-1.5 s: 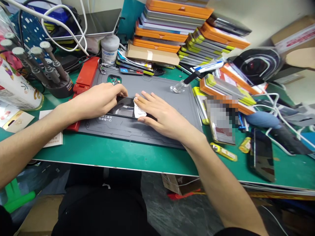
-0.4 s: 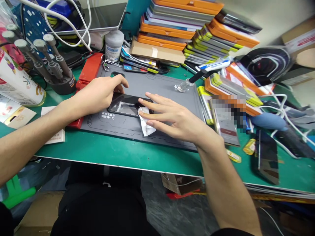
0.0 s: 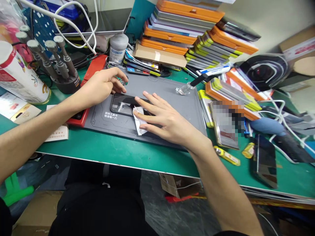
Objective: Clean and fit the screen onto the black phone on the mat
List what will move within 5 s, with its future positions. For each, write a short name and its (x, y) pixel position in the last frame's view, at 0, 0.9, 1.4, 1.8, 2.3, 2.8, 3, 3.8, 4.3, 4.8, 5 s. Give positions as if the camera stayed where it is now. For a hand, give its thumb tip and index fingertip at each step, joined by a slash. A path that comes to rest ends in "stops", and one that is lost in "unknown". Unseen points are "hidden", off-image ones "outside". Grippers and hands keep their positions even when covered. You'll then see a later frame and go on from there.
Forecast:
white cleaning wipe: (140, 122) (135, 123) (126, 118) (130, 106) (126, 105) (119, 117) (118, 111) (123, 110) (162, 112) (161, 110) (167, 115)
black phone: (131, 106) (133, 108) (124, 109) (125, 108) (124, 108) (132, 109) (132, 108) (118, 105) (133, 107) (137, 107) (137, 105)
left hand: (113, 89)/(127, 83) (112, 92)/(130, 83) (116, 90)/(129, 84) (116, 86)/(127, 80) (123, 72)/(126, 78) (120, 74)/(126, 79) (119, 72)/(124, 79) (124, 78)/(126, 83) (124, 95)/(124, 94) (130, 112)/(130, 101) (129, 114)/(130, 101)
right hand: (139, 126)/(129, 117) (133, 129)/(124, 118) (123, 131)/(115, 115) (129, 110)/(122, 102) (119, 114)/(117, 99) (112, 132)/(108, 113) (115, 120)/(111, 104) (120, 115)/(116, 104) (154, 101)/(151, 103) (153, 98)/(153, 101) (154, 106)/(156, 105)

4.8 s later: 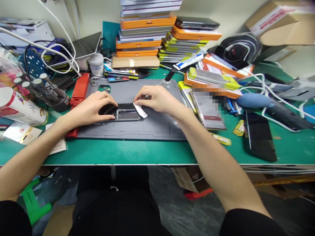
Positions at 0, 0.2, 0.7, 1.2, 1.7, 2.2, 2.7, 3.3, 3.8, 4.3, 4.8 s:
white cleaning wipe: (141, 111) (146, 115) (146, 122) (149, 113) (150, 117) stops
left hand: (115, 118)/(116, 108) (116, 120)/(116, 109) (116, 122)/(117, 110) (115, 122)/(117, 113) (115, 120)/(118, 111) (112, 118)/(117, 111) (109, 118)/(118, 111) stops
right hand: (133, 102)/(136, 104) (134, 109)/(139, 107) (134, 116)/(142, 113) (141, 104)/(141, 105) (132, 119)/(126, 110) (133, 116)/(126, 110) (135, 116)/(128, 110) (135, 117)/(126, 110) (135, 117)/(126, 110) (134, 117)/(127, 109) (130, 118)/(128, 110)

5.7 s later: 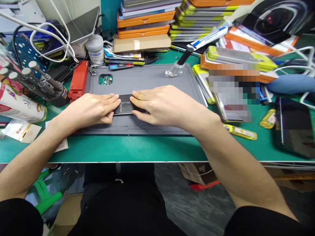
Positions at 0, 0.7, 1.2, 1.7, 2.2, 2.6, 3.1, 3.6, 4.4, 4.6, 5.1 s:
white cleaning wipe: (158, 108) (158, 108) (158, 108) (158, 108) (158, 108) (158, 108) (158, 108) (158, 108) (158, 108) (158, 108) (151, 96)
clear glass screen protector: hidden (126, 98) (125, 92) (126, 88) (125, 87) (126, 82) (126, 82) (126, 83) (122, 80) stops
left hand: (109, 112)/(121, 104) (110, 104)/(120, 100) (113, 86)/(118, 94) (111, 79)/(117, 90) (109, 77)/(117, 91) (107, 73)/(111, 84) (106, 75)/(111, 83) (106, 75)/(111, 85) (101, 73)/(97, 59) (108, 78)/(110, 79) (104, 82)/(108, 88)
right hand: (134, 110)/(131, 102) (135, 102)/(133, 105) (136, 86)/(136, 98) (137, 79)/(132, 93) (137, 78)/(131, 93) (141, 71)/(133, 84) (149, 73)/(146, 85) (144, 67)/(143, 82) (146, 62)/(144, 76) (148, 87)/(152, 92) (147, 93)/(153, 92)

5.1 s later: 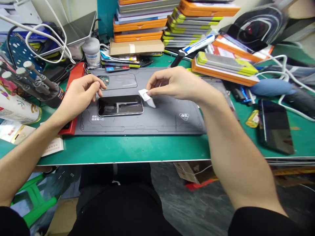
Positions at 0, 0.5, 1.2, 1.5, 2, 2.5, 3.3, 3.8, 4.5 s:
white cleaning wipe: (147, 98) (136, 96) (135, 101) (133, 102) (135, 101) (123, 109) (121, 95) (125, 95) (142, 79)
left hand: (101, 84)/(105, 90) (104, 90)/(100, 93) (105, 94)/(101, 96) (106, 94)/(102, 95) (116, 101)/(119, 88) (130, 119)/(119, 112) (116, 99)/(107, 100) (111, 91)/(117, 96) (116, 93)/(114, 87)
right hand: (142, 95)/(148, 94) (130, 102)/(141, 99) (131, 107)/(142, 104) (130, 109)/(139, 106) (132, 98)/(138, 91) (125, 103)/(130, 99) (132, 93)/(121, 85) (132, 88)/(126, 87) (141, 75)/(138, 60)

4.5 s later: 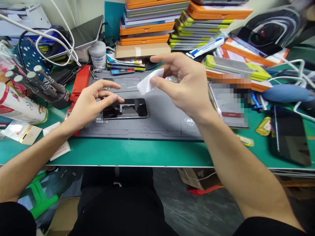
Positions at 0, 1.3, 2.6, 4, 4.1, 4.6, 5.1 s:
white cleaning wipe: (149, 82) (143, 115) (137, 106) (133, 98) (134, 103) (132, 105) (130, 114)
black phone: (125, 109) (124, 109) (119, 109) stops
left hand: (122, 95)/(120, 89) (115, 84)/(118, 93) (92, 81)/(90, 86) stops
right hand: (147, 78)/(145, 62) (143, 92)/(142, 103) (126, 126)/(134, 100) (119, 116)/(130, 93) (118, 123)/(130, 98) (118, 125)/(128, 101) (118, 138)/(126, 109)

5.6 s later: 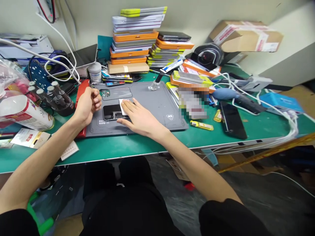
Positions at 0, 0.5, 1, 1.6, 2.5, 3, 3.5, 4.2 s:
white cleaning wipe: (125, 106) (127, 116) (134, 118) (131, 111) (133, 110) stops
small yellow squeeze bottle: hidden hidden outside outside outside outside (23, 130) (106, 112)
left hand: (96, 90)/(94, 94) (96, 91)/(95, 96) (99, 93)/(97, 98) (118, 106)/(115, 111) outside outside unknown
right hand: (115, 120)/(120, 104) (119, 133)/(123, 112) (127, 136)/(131, 113) (127, 124)/(128, 109) (128, 124)/(128, 108) (129, 124)/(129, 108) (131, 121)/(129, 107) (132, 120)/(128, 107)

